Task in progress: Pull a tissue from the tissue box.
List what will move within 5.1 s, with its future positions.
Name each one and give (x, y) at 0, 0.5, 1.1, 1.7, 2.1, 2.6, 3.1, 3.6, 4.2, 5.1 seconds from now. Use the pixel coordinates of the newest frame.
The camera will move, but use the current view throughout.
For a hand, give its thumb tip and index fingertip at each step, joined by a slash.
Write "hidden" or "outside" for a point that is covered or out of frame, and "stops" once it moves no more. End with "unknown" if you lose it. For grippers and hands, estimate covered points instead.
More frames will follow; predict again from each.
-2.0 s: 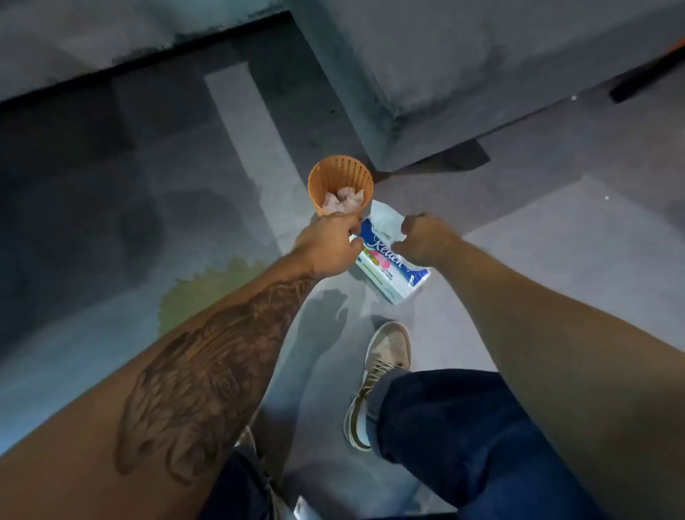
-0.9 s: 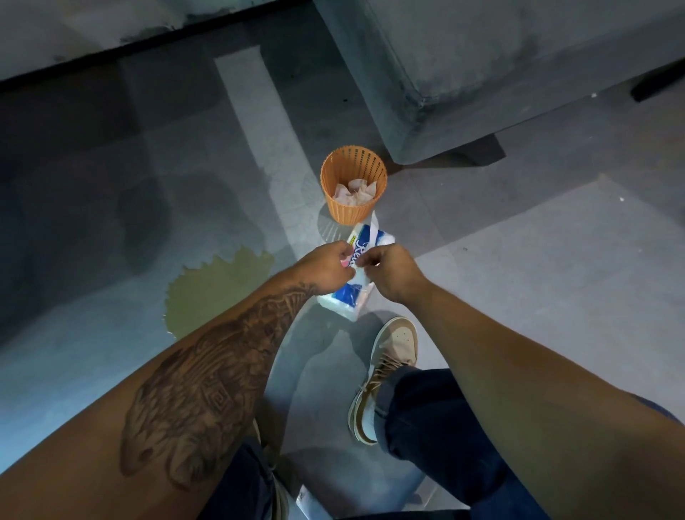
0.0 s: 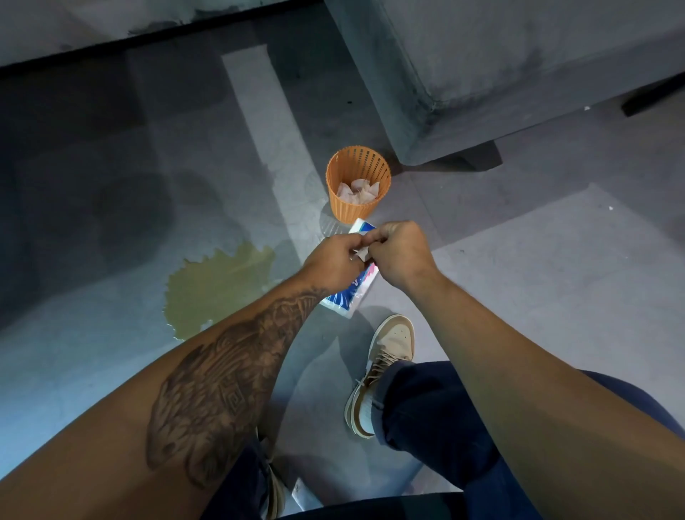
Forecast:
blue and white tissue pack: (351, 279) (360, 282) (368, 272) (376, 269) (372, 267) (373, 269) (408, 254) (408, 254) (372, 278) (372, 284)
bunch of white tissues: (362, 253) (368, 252) (378, 246) (388, 232) (380, 235) (347, 220) (332, 236) (293, 197) (304, 201) (265, 198)
left hand: (365, 255)/(372, 242) (358, 246)/(371, 256) (375, 234)/(384, 249) (384, 223)/(391, 227) (367, 226)/(376, 228) (319, 201)/(324, 196) (300, 226)/(302, 225) (273, 195)/(276, 191) (286, 198)/(287, 194) (245, 200)/(244, 192)
right hand: (376, 243)/(361, 243) (380, 231)/(368, 229) (395, 221)/(384, 222) (413, 199)/(406, 194) (402, 273)/(400, 249) (408, 209)/(405, 219) (359, 197)/(366, 191) (391, 285)/(381, 269) (381, 251)/(387, 244) (366, 166)/(367, 151)

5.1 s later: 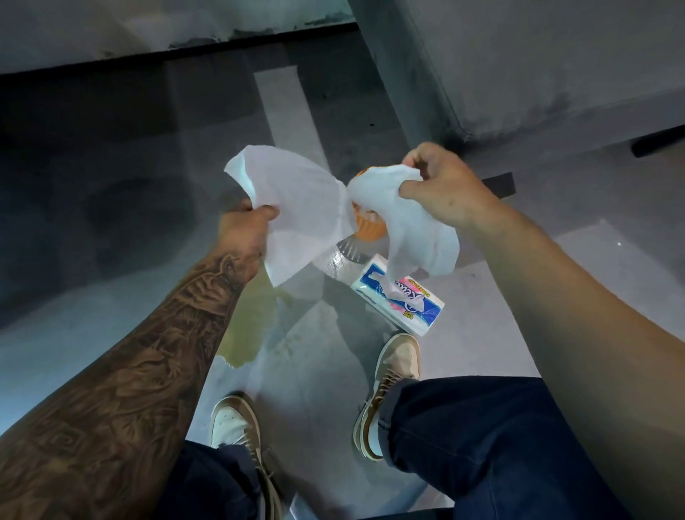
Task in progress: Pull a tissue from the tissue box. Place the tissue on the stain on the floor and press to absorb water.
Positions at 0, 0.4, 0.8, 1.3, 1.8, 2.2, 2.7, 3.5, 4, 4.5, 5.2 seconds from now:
blue and white tissue pack: (398, 297) (398, 297) (398, 297) (398, 297) (387, 294) (398, 287) (394, 288) (392, 281) stops
bunch of white tissues: (298, 210) (348, 216) (330, 218) (314, 211) (311, 211) (309, 206) (305, 208) (267, 201) (162, 225) (107, 295) (51, 310)
left hand: (279, 211)/(279, 204) (293, 215)/(308, 213) (300, 210)/(307, 211) (301, 201)/(298, 202) (301, 198)/(298, 200) (298, 197)/(294, 197) (297, 197)/(295, 198) (215, 215)/(224, 216) (77, 218)/(96, 237) (19, 303)/(72, 276) (28, 350)/(39, 350)
right hand: (400, 189)/(401, 175) (384, 173)/(379, 157) (357, 188)/(359, 183) (379, 314)/(387, 305) (411, 282)/(410, 275) (422, 257)/(423, 254) (428, 244)/(431, 241) (321, 130)/(306, 90) (218, 179)/(194, 144) (130, 230)/(150, 272) (109, 295)/(114, 291)

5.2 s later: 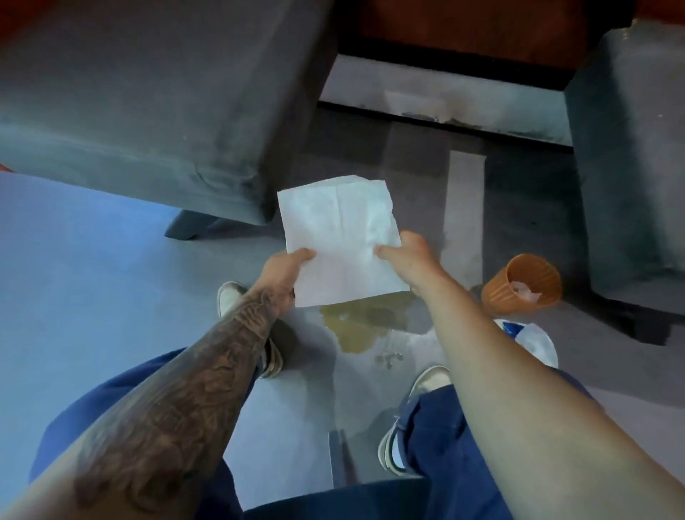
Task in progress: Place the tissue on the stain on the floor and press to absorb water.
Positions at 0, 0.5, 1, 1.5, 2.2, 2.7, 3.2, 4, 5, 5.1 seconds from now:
bunch of white tissues: (341, 241) (354, 340) (351, 350) (350, 326) (350, 320) (350, 325) (349, 332) (346, 332) (342, 316) (343, 315)
left hand: (316, 257)/(317, 260) (321, 342)/(322, 349) (324, 351)/(323, 356) (325, 340)/(310, 332) (333, 354)/(341, 327) (328, 345)/(338, 331) (322, 352)/(327, 349) (328, 348)/(331, 341) (321, 335)/(328, 320) (322, 335)/(328, 321)
right hand: (374, 249)/(380, 248) (386, 351)/(385, 348) (377, 348)/(375, 353) (371, 334)/(380, 329) (359, 348)/(349, 327) (365, 342)/(352, 323) (366, 359)/(355, 338) (359, 345)/(359, 332) (354, 337)/(346, 314) (357, 340)/(344, 316)

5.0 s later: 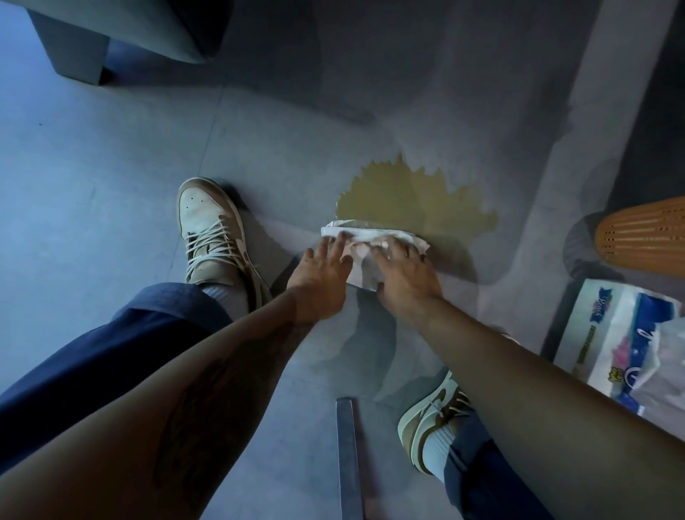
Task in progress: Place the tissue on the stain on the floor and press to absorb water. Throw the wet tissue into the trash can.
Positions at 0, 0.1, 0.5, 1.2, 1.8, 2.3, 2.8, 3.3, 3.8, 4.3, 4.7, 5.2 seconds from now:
bunch of white tissues: (369, 250) (371, 249) (372, 248) (379, 261) (381, 267) (412, 277) (377, 251) (369, 259) (379, 270) (458, 235) (672, 192) outside
left hand: (334, 280)/(345, 252) (335, 280)/(346, 254) (342, 280)/(350, 248) (366, 313)/(360, 263) (360, 273)/(373, 262) (328, 281)/(317, 248) (316, 291)/(320, 249) (312, 293)/(326, 252) (312, 294)/(329, 255) (440, 273)/(423, 278) (650, 235)/(639, 239) outside
right hand: (385, 285)/(375, 246) (388, 288)/(371, 249) (376, 283)/(370, 250) (375, 278)/(385, 258) (387, 258)/(385, 252) (438, 274)/(439, 268) (389, 270)/(384, 244) (376, 272)/(375, 257) (394, 271)/(387, 268) (471, 240)/(479, 240) outside outside

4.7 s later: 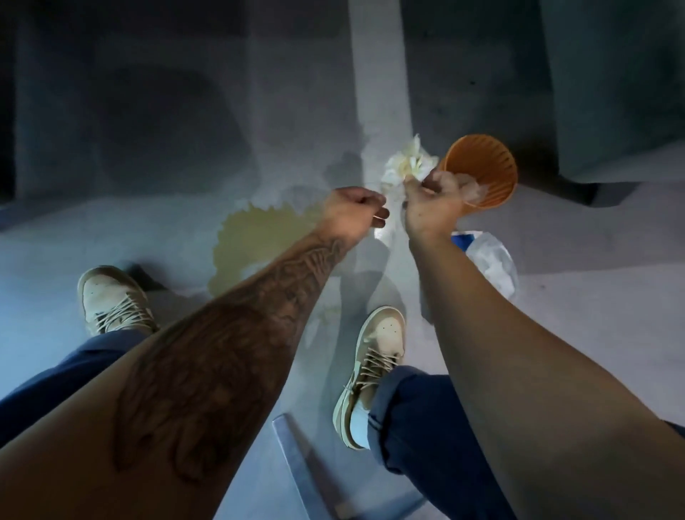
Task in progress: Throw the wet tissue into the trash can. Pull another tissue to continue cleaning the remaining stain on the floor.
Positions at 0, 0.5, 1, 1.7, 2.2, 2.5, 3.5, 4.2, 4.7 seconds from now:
blue and white tissue pack: (462, 244) (462, 244) (530, 293) (558, 292) (553, 295) stops
bunch of white tissues: (410, 165) (463, 179) stops
bunch of white tissues: (492, 264) (492, 264) (497, 282) (512, 269) (462, 273) (411, 241) (387, 258) (380, 254) (390, 245)
left hand: (378, 201)/(381, 205) (437, 217)/(445, 225) (470, 254)/(467, 261) (487, 248)/(479, 254) (474, 197)/(469, 236) (412, 236)/(410, 230) (358, 249)/(373, 242) (356, 242)/(369, 242) (378, 208)/(382, 220)
right hand: (405, 178)/(416, 180) (493, 206)/(515, 206) (531, 253)/(522, 254) (553, 218)/(545, 224) (471, 228)/(464, 231) (456, 226)/(432, 232) (509, 250)/(508, 250) (543, 204)/(540, 204) (377, 262)/(376, 227)

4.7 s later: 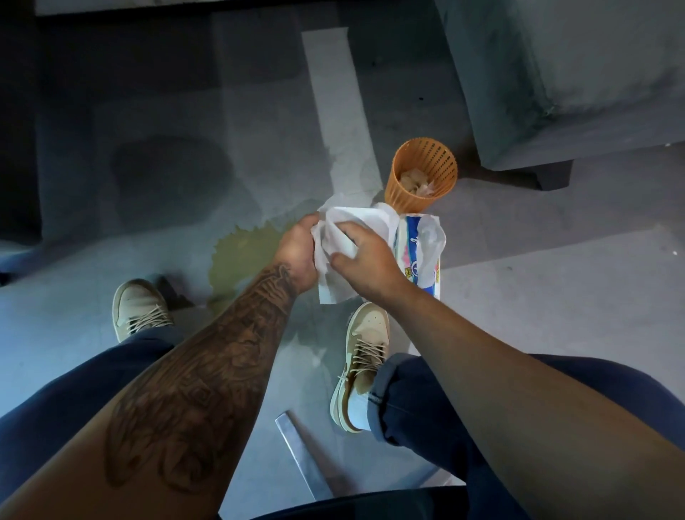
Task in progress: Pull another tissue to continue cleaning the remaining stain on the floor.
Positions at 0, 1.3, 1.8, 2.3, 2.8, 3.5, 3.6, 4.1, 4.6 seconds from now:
bunch of white tissues: (349, 244) (345, 260) (343, 252) (331, 237) (276, 269) (207, 332) (205, 327) (208, 308) (218, 309)
left hand: (328, 213)/(339, 224) (325, 252)/(332, 248) (323, 240)/(326, 240) (302, 201)/(323, 220) (251, 267)/(255, 260) (183, 356)/(186, 348) (179, 353)/(183, 345) (204, 335)/(186, 308) (213, 345)/(202, 309)
right hand: (332, 257)/(329, 229) (438, 262)/(441, 259) (483, 203)/(478, 203) (326, 247)/(315, 239) (282, 237)/(309, 214) (233, 328)/(238, 320) (234, 315)/(241, 302) (223, 318)/(225, 296) (217, 329)/(208, 305)

